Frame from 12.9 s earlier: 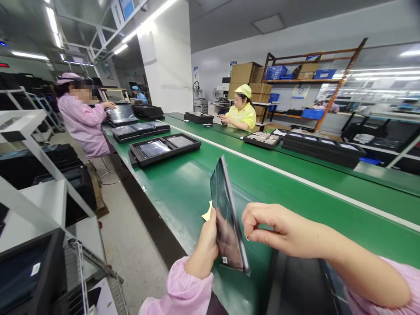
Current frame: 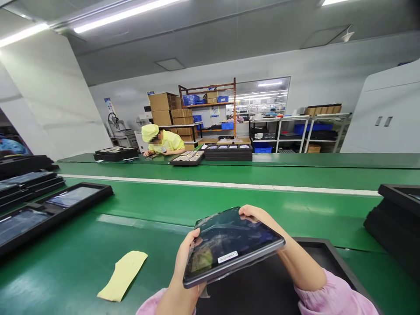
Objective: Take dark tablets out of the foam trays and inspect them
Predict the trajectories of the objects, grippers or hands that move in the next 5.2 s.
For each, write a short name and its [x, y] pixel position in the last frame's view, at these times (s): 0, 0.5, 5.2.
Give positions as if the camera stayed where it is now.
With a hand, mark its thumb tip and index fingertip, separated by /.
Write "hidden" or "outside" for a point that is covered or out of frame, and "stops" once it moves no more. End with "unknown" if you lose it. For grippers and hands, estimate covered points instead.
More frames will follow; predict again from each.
dark tablet with white label: [230, 245] [240, 257] hidden
left hand: [201, 232]/[208, 231] [201, 228]/[208, 228] [190, 239]/[193, 239]
right hand: [242, 212]/[241, 216] [236, 220]/[231, 213] unknown

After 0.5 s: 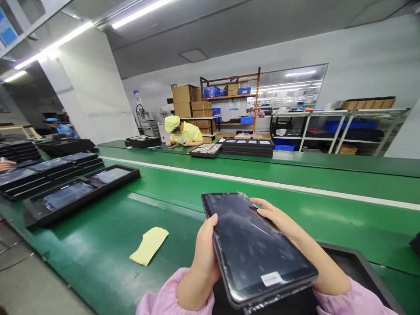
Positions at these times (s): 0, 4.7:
left hand: [220, 214]/[227, 216] [207, 223]/[209, 224]

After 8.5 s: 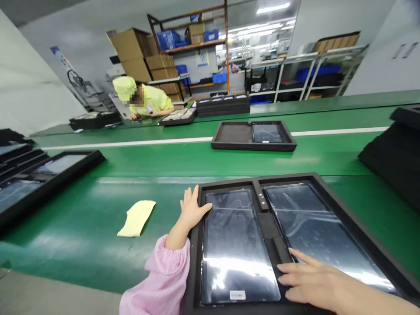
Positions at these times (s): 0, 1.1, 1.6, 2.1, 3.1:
clear protective film with label: [318, 232] [309, 213] [290, 200] [274, 192] [323, 258]
left hand: [208, 204]/[196, 186] [317, 281]/[314, 274] [268, 201]/[264, 207] [258, 190]/[249, 198] [288, 265]/[286, 261]
right hand: outside/[282, 301] [346, 214]/[335, 198] [364, 206]/[356, 197] [366, 200]/[352, 196] [354, 241]/[346, 247]

